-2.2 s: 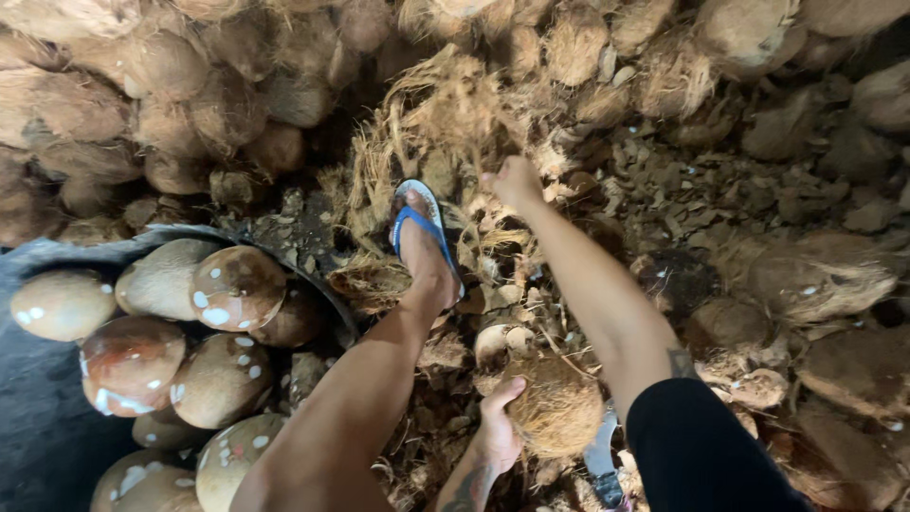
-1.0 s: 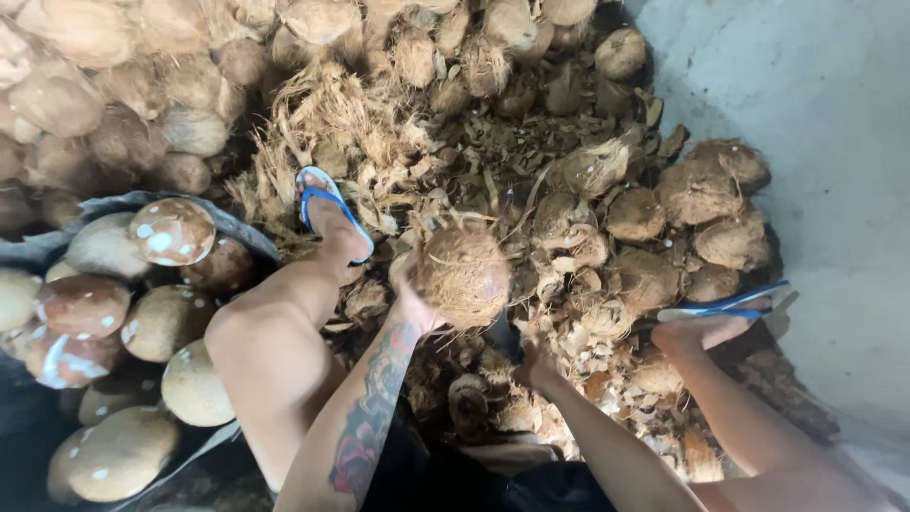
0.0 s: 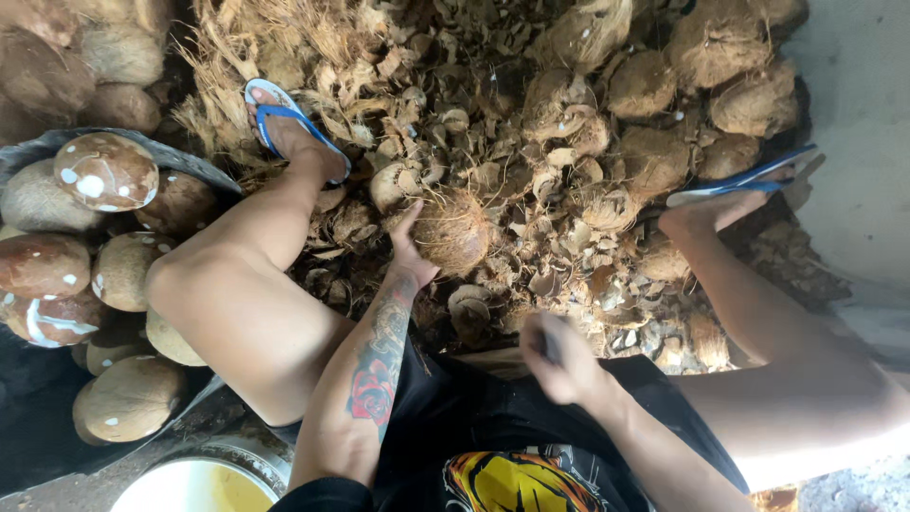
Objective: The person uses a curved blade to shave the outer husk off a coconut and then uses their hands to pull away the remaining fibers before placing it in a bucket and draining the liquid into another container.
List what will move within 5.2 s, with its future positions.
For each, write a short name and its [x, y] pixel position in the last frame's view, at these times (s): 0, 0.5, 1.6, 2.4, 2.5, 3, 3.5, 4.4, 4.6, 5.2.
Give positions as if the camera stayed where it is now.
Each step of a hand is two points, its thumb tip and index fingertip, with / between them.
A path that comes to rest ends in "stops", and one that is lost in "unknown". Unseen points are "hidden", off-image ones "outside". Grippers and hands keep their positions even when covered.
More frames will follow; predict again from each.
curved blade with dark handle: [549, 338] [535, 338] [604, 427] [530, 300] [534, 290] [531, 330] [525, 300] [502, 271] [504, 277] [543, 325]
left hand: [422, 204]/[449, 200] [424, 216]/[433, 211] [412, 210]/[424, 206] [413, 210]/[442, 210] [408, 203]/[444, 204] [406, 205]/[432, 206] [414, 199]/[437, 200] stops
right hand: [532, 348]/[526, 353] [520, 349]/[522, 360] [508, 355]/[517, 354] [511, 332]/[519, 356] [519, 330]/[527, 347] [516, 321]/[521, 330] [525, 311]/[538, 363] [515, 337]/[523, 342] [501, 353]/[507, 357] [520, 323]/[524, 335]

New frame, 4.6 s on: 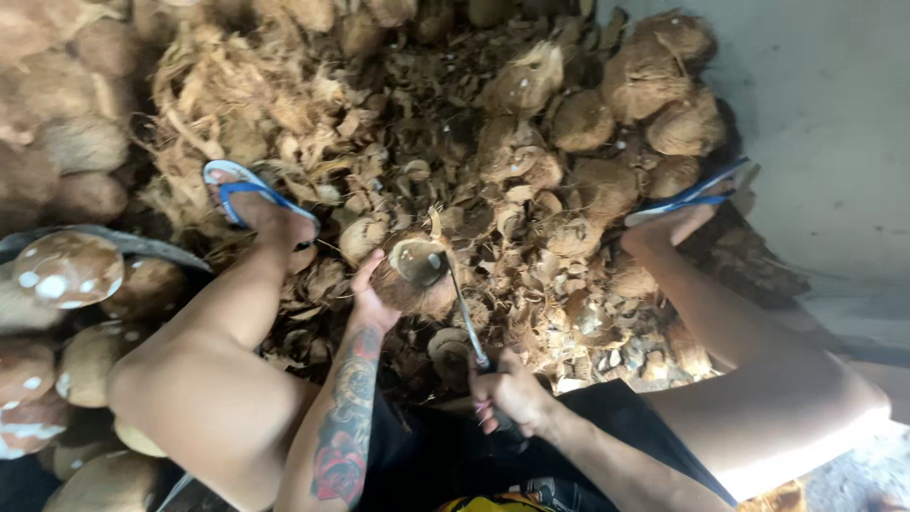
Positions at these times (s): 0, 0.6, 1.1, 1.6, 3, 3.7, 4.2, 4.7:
brown coconut: [412, 273] [420, 275] [410, 273] [420, 283] [431, 284] [420, 266] [412, 275] [412, 275]
curved blade with dark handle: [468, 323] [516, 362] [530, 375] [613, 335] [481, 341] [528, 360] [507, 361] [587, 470]
left hand: [382, 254]/[408, 245] [379, 247]/[403, 247] [374, 251]/[398, 250] [393, 256]/[402, 259] [419, 279]/[418, 251] [388, 258]/[398, 247] stops
right hand: [476, 398]/[482, 402] [495, 363]/[500, 374] [465, 339]/[472, 346] [507, 368]/[512, 353] [469, 407]/[490, 402] [509, 364]/[512, 377] [456, 329]/[461, 318] [498, 391]/[504, 402]

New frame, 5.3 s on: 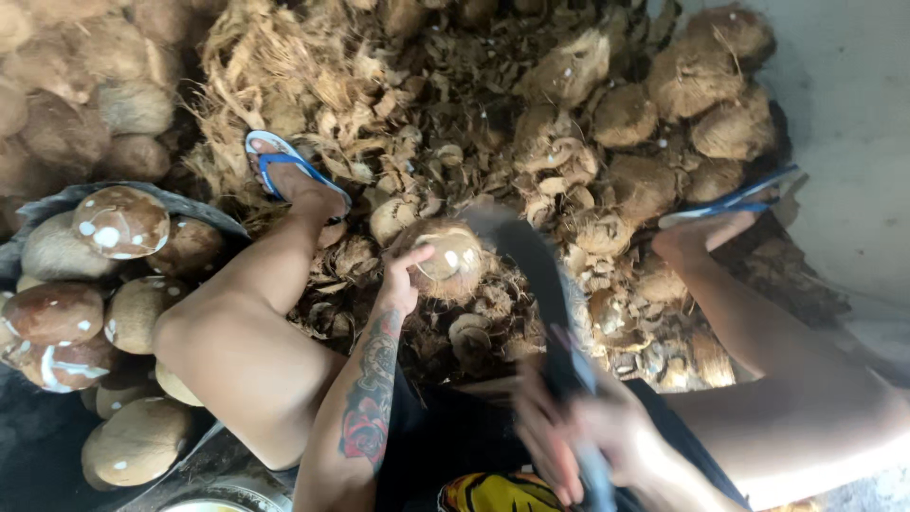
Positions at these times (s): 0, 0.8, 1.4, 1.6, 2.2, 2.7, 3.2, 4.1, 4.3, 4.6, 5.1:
brown coconut: [445, 259] [440, 256] [441, 257] [435, 250] [432, 250] [437, 251] [442, 260] [429, 228] [426, 240] [440, 266] [428, 257]
curved blade with dark handle: [552, 306] [630, 457] [599, 373] [513, 346] [619, 449] [528, 326] [492, 302] [641, 298] [657, 468] [497, 299] [578, 412]
left hand: [430, 246]/[431, 231] [416, 235]/[425, 233] [422, 245]/[430, 236] [409, 241]/[426, 234] [398, 230]/[418, 228] [417, 240]/[429, 223] [414, 239]/[434, 233] [380, 229]/[415, 202] [394, 218]/[420, 216] [414, 230]/[433, 231] [395, 232]/[421, 230]
right hand: [544, 422]/[551, 409] [544, 381]/[553, 382] [540, 460]/[552, 461] [519, 363]/[539, 411] [492, 337]/[495, 338] [511, 432]/[524, 427] [509, 361]/[513, 376] [541, 430]/[560, 442] [523, 389]/[539, 396] [504, 348]/[511, 353] [520, 357]/[520, 349]

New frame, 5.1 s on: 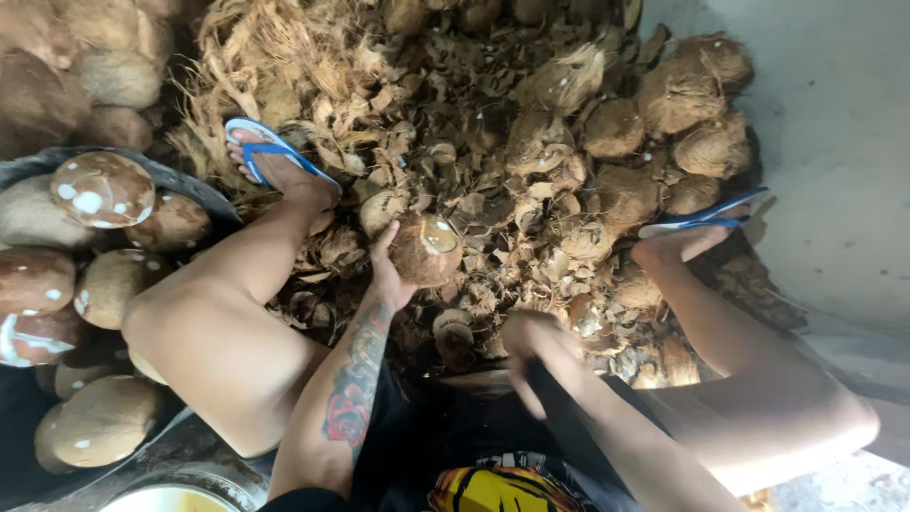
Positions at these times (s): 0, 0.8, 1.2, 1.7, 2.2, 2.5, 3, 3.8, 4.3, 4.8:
brown coconut: [425, 250] [427, 255] [430, 260] [436, 257] [424, 248] [432, 251] [429, 257] [429, 257] [424, 244] [446, 265]
curved blade with dark handle: [562, 412] [526, 313] [621, 434] [503, 316] [590, 449] [508, 307] [481, 290] [489, 326] [447, 290] [494, 315]
left hand: [396, 222]/[420, 225] [385, 224]/[412, 219] [412, 240]/[421, 233] [410, 247]/[425, 232] [401, 237]/[412, 231] [396, 232]/[413, 224] [399, 225]/[418, 230] [400, 230]/[430, 235] [403, 244]/[404, 220] [432, 232]/[440, 224]
right hand: [509, 355]/[508, 348] [518, 347]/[518, 351] [536, 350]/[540, 361] [490, 402]/[512, 396] [508, 389]/[482, 384] [500, 361]/[503, 372] [478, 349]/[490, 375] [495, 342]/[525, 390] [451, 380]/[459, 399] [477, 376]/[495, 382]

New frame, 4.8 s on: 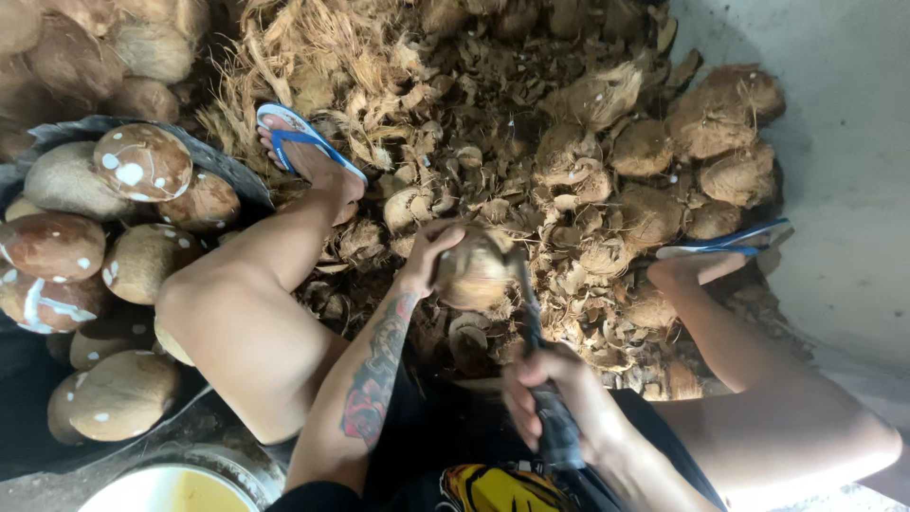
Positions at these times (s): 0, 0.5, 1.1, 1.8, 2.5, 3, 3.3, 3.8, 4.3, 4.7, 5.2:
brown coconut: [471, 269] [453, 256] [451, 254] [450, 257] [450, 256] [439, 227] [445, 244] [439, 247] [451, 261] [438, 262] [440, 250]
curved blade with dark handle: [530, 324] [652, 433] [538, 329] [691, 365] [703, 362] [536, 284] [493, 303] [680, 464] [559, 297] [492, 307] [537, 368]
left hand: [460, 236]/[467, 228] [427, 224]/[450, 229] [420, 220]/[452, 222] [421, 223]/[456, 226] [435, 231]/[446, 232] [403, 225]/[428, 210] [428, 243]/[434, 225] [419, 236]/[429, 226] [426, 232]/[442, 237] [415, 228]/[436, 232] [410, 225]/[430, 223]
right hand: [509, 383]/[526, 391] [535, 432]/[546, 446] [526, 439]/[538, 443] [553, 387]/[562, 350] [554, 388]/[570, 401] [528, 354]/[532, 378] [509, 355]/[515, 360] [517, 364]/[521, 374] [533, 368]/[536, 377] [502, 369]/[514, 364] [522, 376]/[522, 384]

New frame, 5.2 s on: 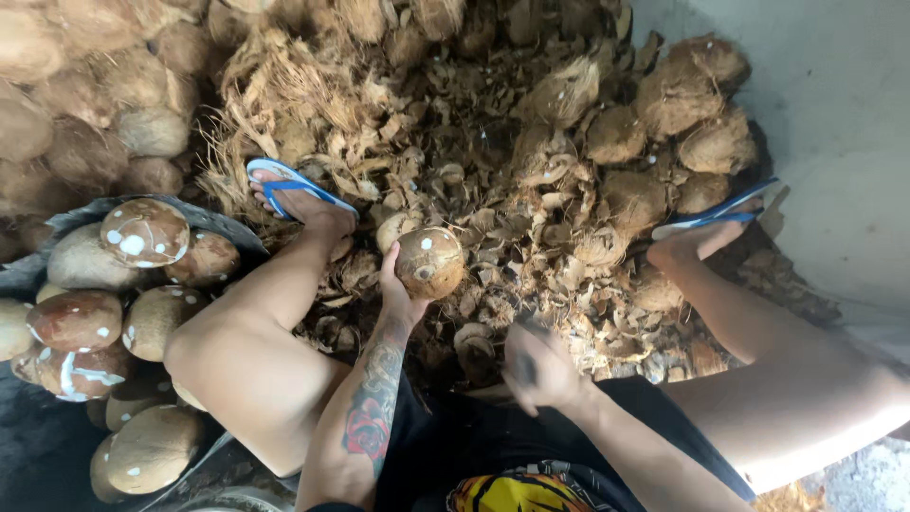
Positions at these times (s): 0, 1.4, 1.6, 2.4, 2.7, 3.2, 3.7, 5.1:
curved blade with dark handle: [525, 358] [638, 443] [499, 320] [518, 288] [577, 406] [626, 438] [534, 304] [502, 327]
left hand: [395, 244]/[417, 240] [406, 240]/[420, 239] [403, 245]/[415, 238] [376, 240]/[411, 230] [413, 240]/[431, 247] [401, 235]/[426, 246] [395, 238]/[426, 235] [416, 250]/[441, 261]
right hand: [511, 368]/[513, 376] [551, 366]/[556, 365] [492, 362]/[502, 356] [516, 340]/[529, 373] [514, 361]/[512, 354] [515, 367]/[529, 365] [504, 391]/[510, 388] [510, 354]/[513, 346]

